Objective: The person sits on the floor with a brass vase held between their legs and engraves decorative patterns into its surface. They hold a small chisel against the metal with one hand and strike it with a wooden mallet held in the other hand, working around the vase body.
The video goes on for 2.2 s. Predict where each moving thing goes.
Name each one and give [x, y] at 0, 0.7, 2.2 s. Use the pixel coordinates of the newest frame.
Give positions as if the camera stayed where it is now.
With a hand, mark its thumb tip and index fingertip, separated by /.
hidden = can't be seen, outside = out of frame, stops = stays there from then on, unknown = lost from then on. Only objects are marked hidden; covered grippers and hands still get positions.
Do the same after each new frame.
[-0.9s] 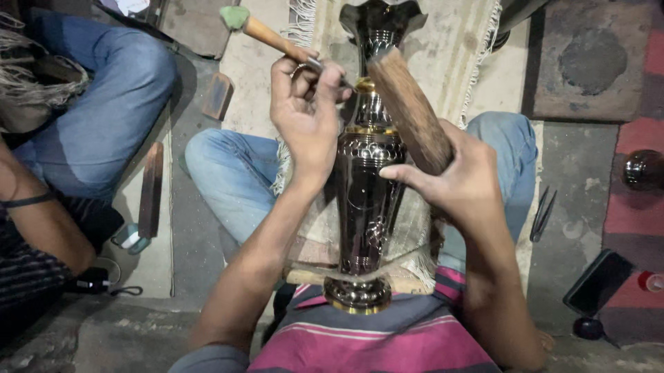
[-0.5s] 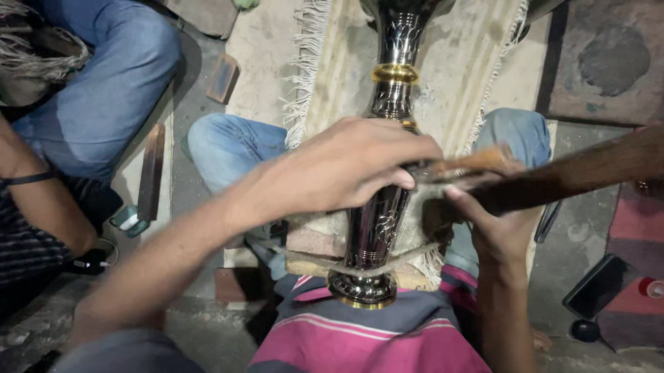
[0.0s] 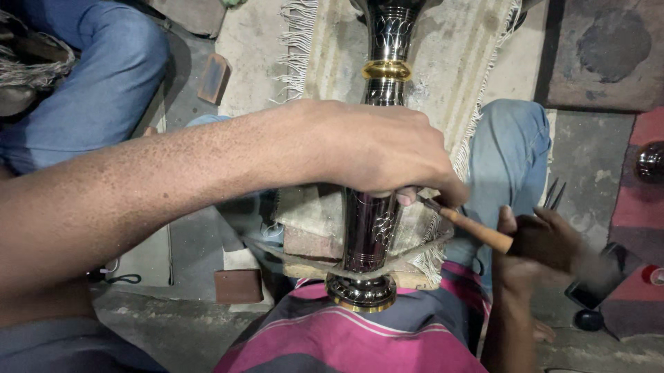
small chisel with wooden handle: [462, 222] [451, 239] [422, 141]
wooden mallet stick: [555, 252] [538, 282] [621, 95]
left hand: [426, 197]/[449, 200] [424, 209]/[450, 216] [387, 171]/[395, 143]
right hand: [503, 210]/[539, 207] [517, 213]/[540, 227] [555, 119]/[580, 89]

